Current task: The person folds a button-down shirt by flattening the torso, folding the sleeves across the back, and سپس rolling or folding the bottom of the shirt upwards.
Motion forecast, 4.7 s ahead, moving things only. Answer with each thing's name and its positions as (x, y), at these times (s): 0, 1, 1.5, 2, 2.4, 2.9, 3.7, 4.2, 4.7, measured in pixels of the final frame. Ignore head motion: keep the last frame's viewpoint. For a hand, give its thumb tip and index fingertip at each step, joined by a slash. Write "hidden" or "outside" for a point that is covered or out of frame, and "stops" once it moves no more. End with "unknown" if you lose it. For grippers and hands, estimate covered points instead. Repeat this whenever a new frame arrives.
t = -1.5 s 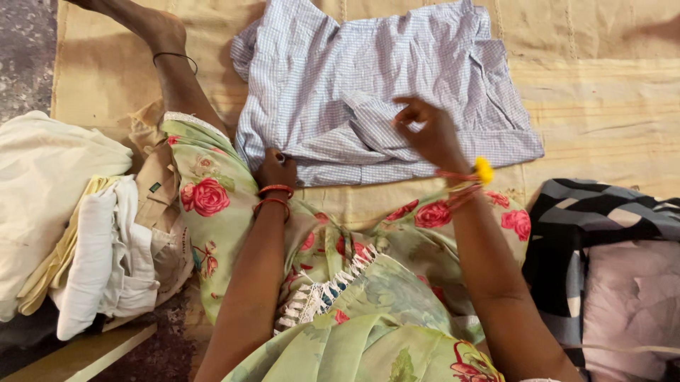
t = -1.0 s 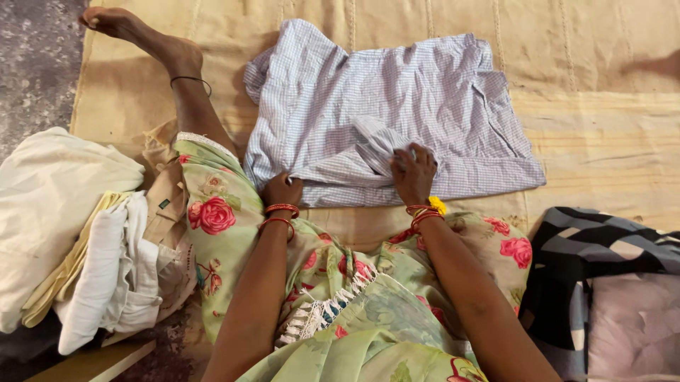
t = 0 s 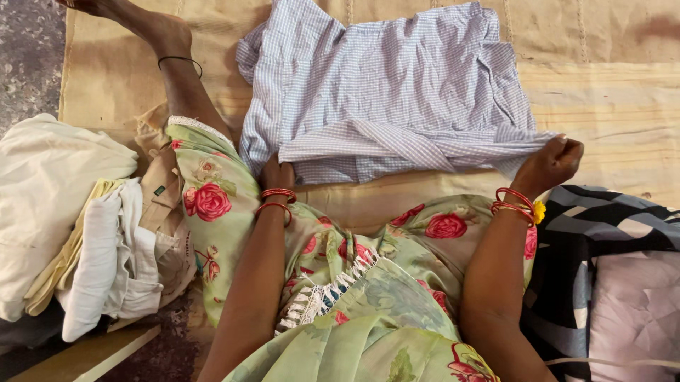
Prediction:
light blue checked button-down shirt: (391, 90) (392, 92) (394, 96) (394, 101) (390, 100) (391, 96) (382, 94) (381, 94) (375, 88)
left hand: (285, 159)/(285, 152) (296, 163)/(286, 161) (299, 160)/(287, 154) (289, 173)/(286, 161) (290, 170)/(289, 159) (285, 177)/(291, 168) (291, 169)/(292, 170) (292, 176)/(288, 174) (346, 170)/(334, 145)
right hand: (566, 137)/(560, 145) (493, 143)/(509, 144) (505, 132)/(512, 131) (528, 162)/(521, 159) (515, 149)/(526, 139) (522, 127)/(548, 113) (578, 136)/(564, 144) (516, 125)/(551, 124) (357, 152)/(370, 127)

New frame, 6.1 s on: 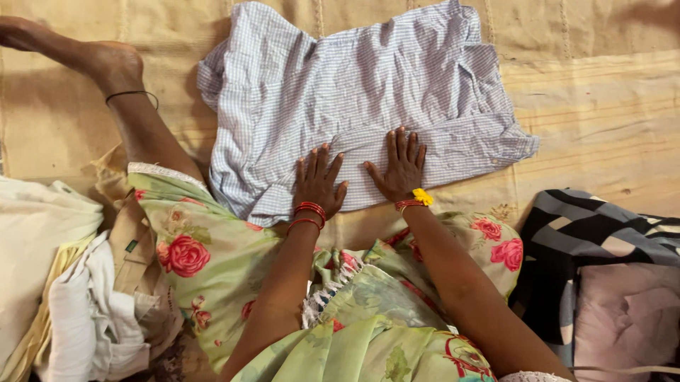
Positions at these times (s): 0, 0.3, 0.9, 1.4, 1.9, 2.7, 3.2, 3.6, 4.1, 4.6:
light blue checked button-down shirt: (367, 111) (364, 110) (359, 108) (363, 116) (369, 119) (368, 137) (366, 135) (368, 139) (371, 141) (372, 146)
left hand: (344, 182)/(339, 153) (346, 179)/(339, 151) (343, 178)/(334, 148) (275, 119)/(263, 107) (203, 46)/(190, 38) (279, 158)/(279, 146) (290, 137)/(259, 121) (290, 136)/(259, 121) (288, 138)/(250, 126) (282, 146)/(248, 127)
right hand: (366, 163)/(394, 131) (397, 133)/(424, 107) (400, 120)/(422, 99) (362, 147)/(382, 127) (362, 149)/(383, 129) (361, 150)/(380, 131) (370, 143)/(391, 127) (406, 49)/(424, 32) (448, 105)/(478, 96) (422, 80)/(454, 74)

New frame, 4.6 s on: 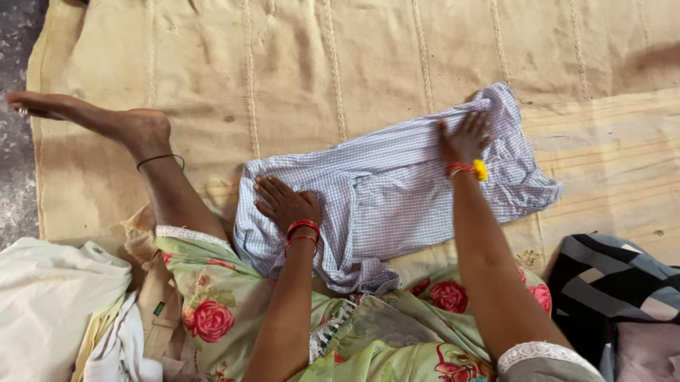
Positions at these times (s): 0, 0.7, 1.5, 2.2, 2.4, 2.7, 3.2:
left hand: (300, 192)/(266, 176) (294, 188)/(261, 176) (296, 176)/(285, 159) (330, 185)/(308, 161) (329, 186)/(306, 163) (336, 191)/(309, 165) (332, 187)/(310, 180)
right hand: (442, 120)/(475, 112) (372, 174)/(391, 154) (372, 178)/(395, 157) (400, 179)/(410, 159) (457, 170)/(458, 153) (486, 127)/(509, 122) (497, 151)/(511, 146)

